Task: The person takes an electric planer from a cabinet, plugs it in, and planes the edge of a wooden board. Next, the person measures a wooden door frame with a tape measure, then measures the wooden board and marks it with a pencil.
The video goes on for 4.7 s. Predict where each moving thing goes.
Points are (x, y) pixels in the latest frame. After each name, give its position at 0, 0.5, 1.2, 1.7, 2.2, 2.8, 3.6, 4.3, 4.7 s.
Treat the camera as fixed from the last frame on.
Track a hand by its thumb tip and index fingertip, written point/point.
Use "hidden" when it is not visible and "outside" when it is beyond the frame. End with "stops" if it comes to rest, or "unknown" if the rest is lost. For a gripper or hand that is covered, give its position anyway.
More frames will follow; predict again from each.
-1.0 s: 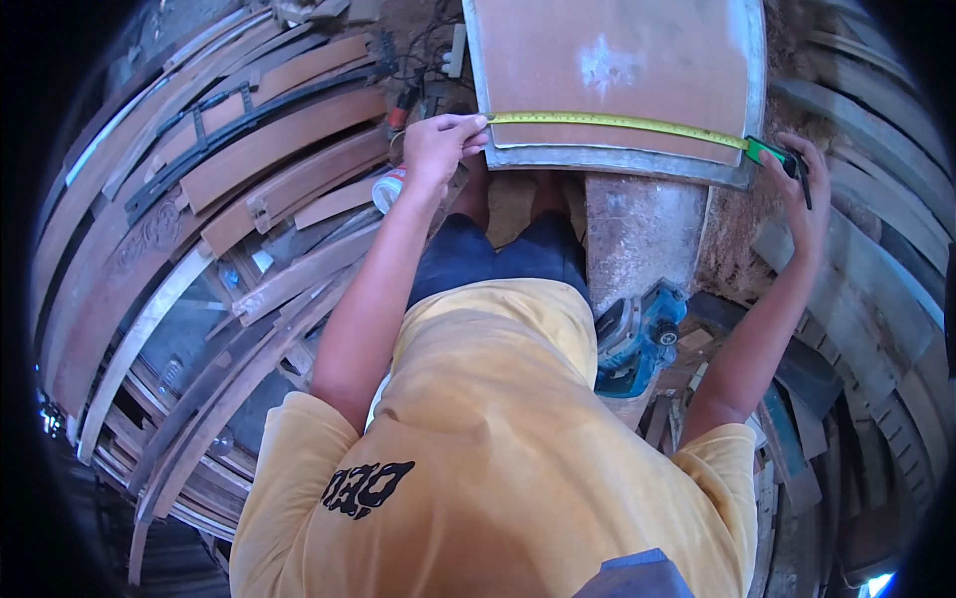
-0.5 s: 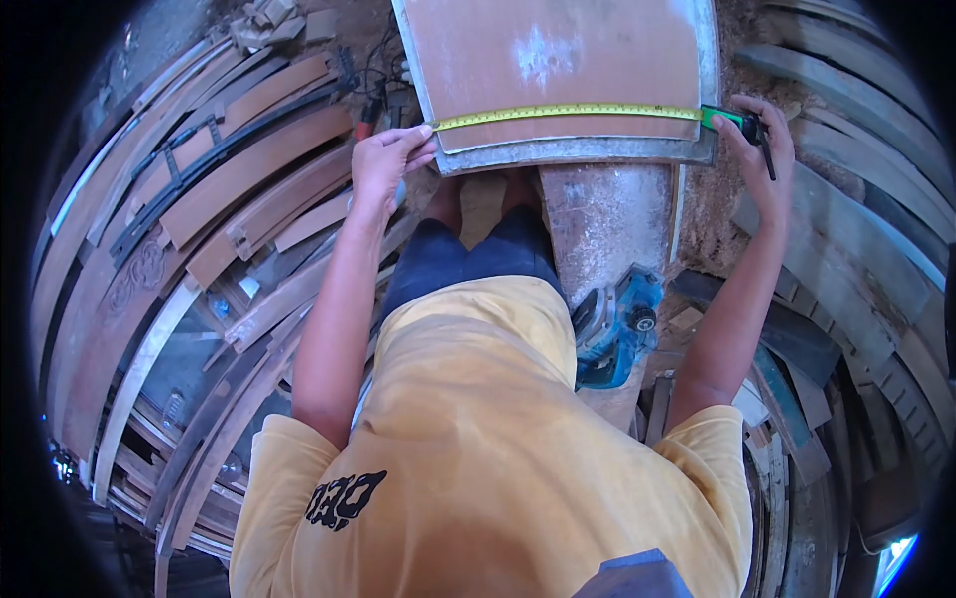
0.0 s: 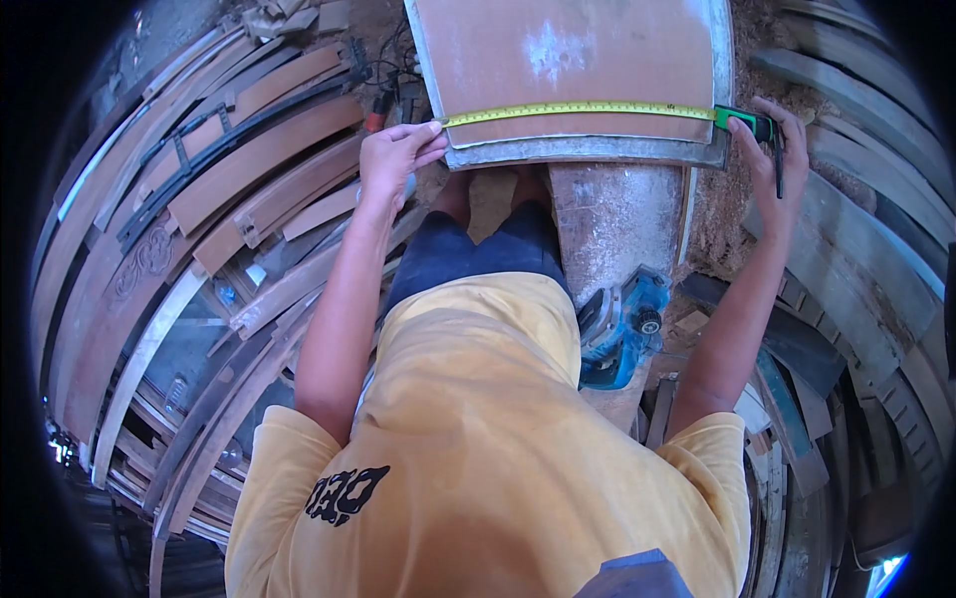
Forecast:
green and black tape measure: (742, 123) (742, 124) (744, 124) (745, 124) (744, 123) (744, 124) (753, 131) (719, 151) (373, 188)
black pencil: (778, 164) (788, 182) (704, 152) (698, 145) (697, 146) (698, 149) (747, 175) (726, 216) (393, 247)
left hand: (435, 124)/(436, 128) (438, 123)/(439, 126) (452, 119)/(440, 129) (453, 119)/(441, 130) (452, 119)/(440, 130) (453, 118)/(440, 129) (453, 117)/(440, 129) (436, 119)/(421, 126) (362, 143)/(392, 165)
right hand: (737, 121)/(758, 104) (765, 111)/(776, 100) (657, 125)/(668, 119) (655, 123)/(666, 120) (654, 123)/(666, 121) (653, 127)/(666, 125) (695, 116)/(697, 111) (681, 157)/(750, 156) (356, 234)/(386, 208)

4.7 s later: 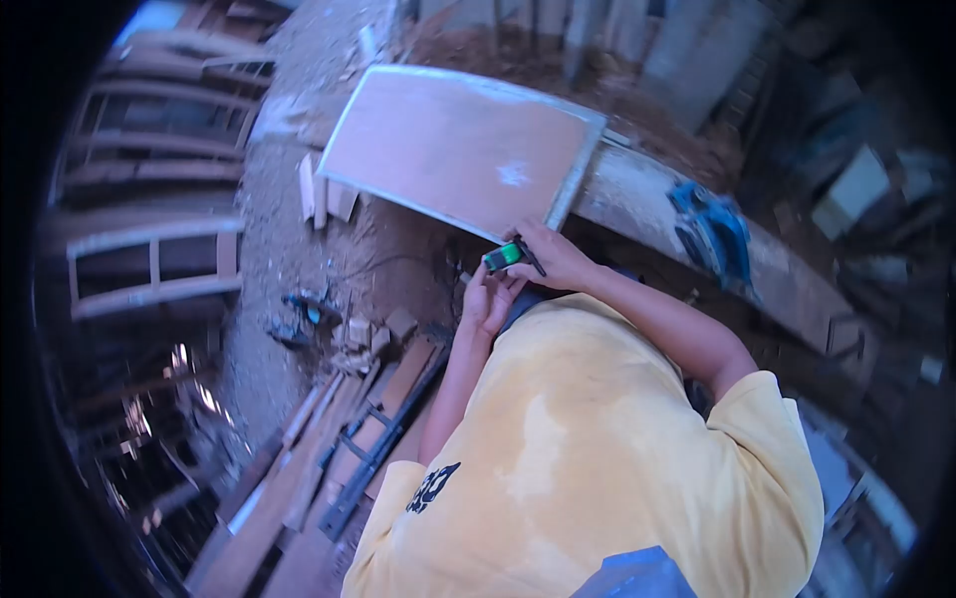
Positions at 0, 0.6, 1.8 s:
green and black tape measure: (503, 256) (523, 287) (752, 266)
blue electric planer: (713, 235) (713, 235) (719, 364)
left hand: (483, 256)/(505, 253) (517, 260)/(530, 267) (753, 274)/(758, 261)
right hand: (512, 268)/(511, 239) outside (727, 386)/(741, 368)

